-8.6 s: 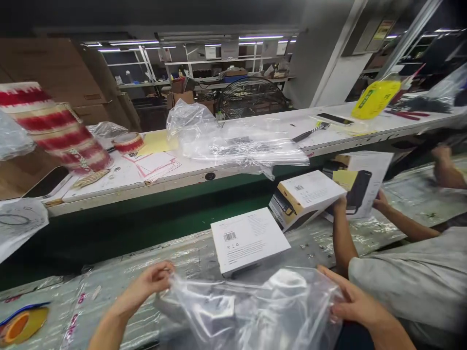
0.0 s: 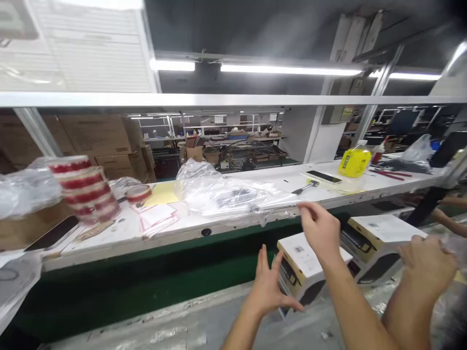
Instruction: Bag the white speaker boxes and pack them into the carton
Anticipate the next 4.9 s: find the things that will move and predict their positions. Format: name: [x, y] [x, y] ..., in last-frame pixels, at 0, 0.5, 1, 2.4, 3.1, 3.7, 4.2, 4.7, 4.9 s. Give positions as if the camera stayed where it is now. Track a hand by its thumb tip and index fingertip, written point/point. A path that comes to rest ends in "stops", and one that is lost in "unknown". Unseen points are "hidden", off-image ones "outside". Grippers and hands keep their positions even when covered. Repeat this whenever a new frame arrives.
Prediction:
white speaker box: [308, 267] [274, 265] [248, 290] stops
clear plastic bag: hidden [238, 193] [247, 186] [271, 327] [241, 317] [244, 323] [255, 322] [242, 348] outside
left hand: [303, 317]/[276, 255] [268, 291]/[258, 270] [258, 296]/[251, 257] [281, 247]/[279, 246] [262, 241]/[252, 249] [273, 267]/[264, 278] [225, 325]/[233, 316] [240, 281]/[239, 289] [247, 283]/[254, 296]
right hand: [299, 210]/[292, 208] [277, 183]/[278, 188] [294, 155]/[297, 157] outside outside [277, 280]/[273, 285] [302, 291]/[312, 297] [294, 338]/[299, 344] [294, 347]/[274, 318]

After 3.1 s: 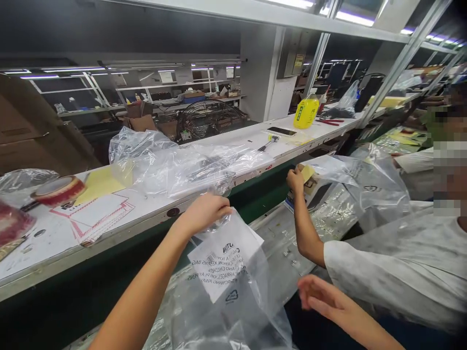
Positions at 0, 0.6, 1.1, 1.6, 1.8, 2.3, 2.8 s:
clear plastic bag: [223, 287] [227, 291] [237, 283] [227, 313] [220, 332] [229, 327] [247, 329]
left hand: [234, 207]/[225, 218] [247, 230]/[240, 243] [209, 299]/[215, 286] [217, 254]/[217, 261] [224, 255]/[232, 263] [211, 265]/[219, 261] outside
right hand: [312, 292]/[300, 288] [252, 239]/[249, 243] [275, 241]/[282, 242] [272, 285]/[276, 285] [273, 295]/[253, 274] [275, 284]/[269, 264] [296, 335]/[298, 336]

